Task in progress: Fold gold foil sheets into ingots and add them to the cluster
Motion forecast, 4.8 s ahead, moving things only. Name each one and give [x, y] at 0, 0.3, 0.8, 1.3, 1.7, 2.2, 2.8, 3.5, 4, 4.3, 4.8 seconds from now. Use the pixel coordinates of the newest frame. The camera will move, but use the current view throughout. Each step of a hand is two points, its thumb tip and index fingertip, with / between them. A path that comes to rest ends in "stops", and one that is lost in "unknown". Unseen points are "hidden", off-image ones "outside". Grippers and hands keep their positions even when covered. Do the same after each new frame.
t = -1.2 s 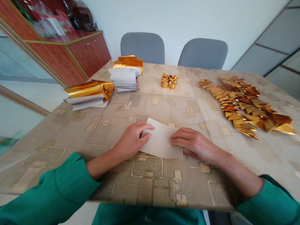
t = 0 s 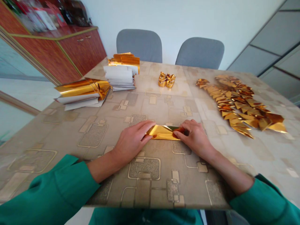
left hand: [151, 134]/[155, 124] [151, 134]/[155, 126] [151, 134]/[154, 126] [156, 140]/[166, 139] [155, 139]/[167, 138] [146, 140]/[157, 138] [158, 145]/[164, 143] [158, 140]/[158, 138] [158, 135]/[158, 137] [158, 140]/[157, 137] [155, 137]/[155, 138]
right hand: [175, 131]/[180, 136] [177, 129]/[181, 135] [176, 128]/[180, 133] [177, 128]/[182, 134] [172, 144]/[167, 141] [179, 145]/[177, 142] [178, 143]/[177, 145] [170, 140]/[169, 138] [172, 137]/[172, 138] [175, 137]/[173, 140] [175, 138]/[175, 140]

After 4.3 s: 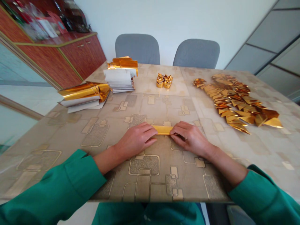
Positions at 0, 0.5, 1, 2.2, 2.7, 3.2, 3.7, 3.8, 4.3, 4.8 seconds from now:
gold foil sheet with white backing: [163, 130] [162, 130] [165, 128] [168, 131] [168, 131] [167, 131] [169, 130] [169, 130] [171, 132] [173, 131]
left hand: [156, 138]/[156, 136] [154, 135]/[154, 137] [151, 132]/[154, 132] [158, 133]/[156, 131] [159, 130]/[156, 130] [157, 130]/[155, 130] [162, 136]/[165, 135] [161, 139]/[165, 136] [158, 143]/[169, 139] [156, 142]/[166, 138]
right hand: [173, 135]/[172, 138] [173, 136]/[173, 138] [181, 130]/[178, 133] [170, 135]/[172, 139] [167, 132]/[173, 138] [168, 132]/[173, 137] [168, 131]/[171, 132] [168, 131]/[171, 132] [174, 138]/[176, 137] [175, 140]/[172, 144]

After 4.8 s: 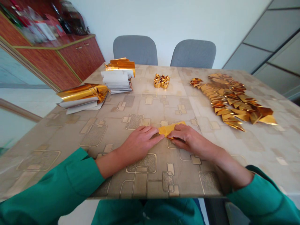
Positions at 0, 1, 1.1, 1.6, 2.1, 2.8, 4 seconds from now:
gold foil sheet with white backing: [170, 129] [171, 129] [170, 129] [164, 135] [162, 142] [160, 141] [158, 139]
left hand: [153, 141]/[163, 137] [158, 133]/[158, 133] [155, 129]/[156, 131] [152, 132]/[154, 132] [159, 134]/[162, 134] [160, 136]/[161, 135] [149, 166]/[156, 157]
right hand: [172, 139]/[169, 142] [177, 139]/[173, 133] [180, 138]/[174, 131] [176, 142]/[173, 143] [171, 150]/[169, 151] [160, 148]/[163, 149] [159, 144]/[164, 145]

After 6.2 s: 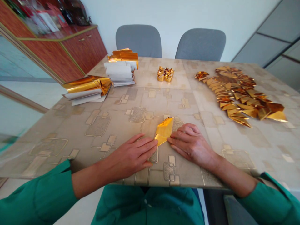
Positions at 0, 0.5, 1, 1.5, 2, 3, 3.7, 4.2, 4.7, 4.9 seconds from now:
gold foil sheet with white backing: [164, 131] [164, 130] [164, 131] [161, 131] [161, 131] [160, 130] [162, 137] [161, 137] [158, 134] [159, 134]
left hand: [152, 163]/[158, 149] [157, 147]/[159, 146] [156, 146]/[160, 144] [158, 140]/[155, 139] [158, 137]/[156, 136] [152, 132]/[157, 125] unknown
right hand: [171, 143]/[168, 141] [173, 145]/[168, 141] [166, 122]/[164, 123] [165, 125]/[165, 125] [165, 126]/[167, 129] [169, 126]/[170, 128] [171, 136]/[170, 140] [169, 139]/[166, 140] [163, 131]/[162, 133] [160, 130]/[161, 131]

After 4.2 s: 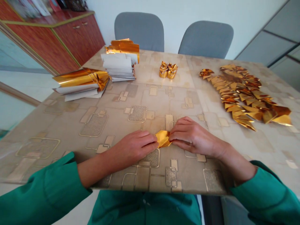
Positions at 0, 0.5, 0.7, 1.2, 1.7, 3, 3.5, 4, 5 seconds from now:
left hand: [153, 147]/[159, 145] [152, 147]/[156, 146] [152, 147]/[156, 145] [151, 146]/[157, 143] [150, 145]/[157, 143] [151, 145]/[161, 139] [146, 148]/[159, 142] [143, 152]/[156, 145] [152, 150]/[154, 148]
right hand: [172, 142]/[168, 143] [165, 133]/[164, 135] [162, 132]/[163, 133] [163, 131]/[165, 131] [162, 130]/[165, 131] [164, 131]/[167, 130] [164, 133]/[166, 132] [170, 133]/[166, 132] [166, 124]/[169, 126]

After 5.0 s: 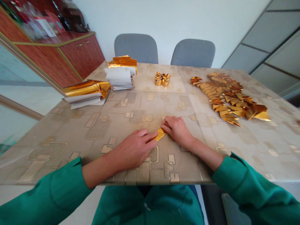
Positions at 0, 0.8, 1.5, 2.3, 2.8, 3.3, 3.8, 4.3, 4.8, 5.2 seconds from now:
gold foil sheet with white backing: [160, 134] [159, 134] [158, 133] [160, 133] [160, 127] [166, 123] [162, 120] [157, 116] [159, 118] [160, 121]
left hand: [151, 148]/[152, 146] [149, 151]/[156, 143] [156, 138]/[151, 134] [158, 136]/[154, 132] [160, 130]/[162, 131] [158, 123]/[161, 123] [160, 120]/[160, 121] [159, 120]/[156, 118] [159, 119]/[154, 119] [158, 122]/[155, 121]
right hand: [163, 125]/[165, 127] [162, 131]/[163, 131] [162, 131]/[162, 129] [161, 131]/[164, 133] [163, 128]/[165, 128] [176, 117]/[174, 121] [172, 118]/[172, 118] [166, 121]/[164, 120] [168, 119]/[167, 120] [168, 128]/[163, 126]

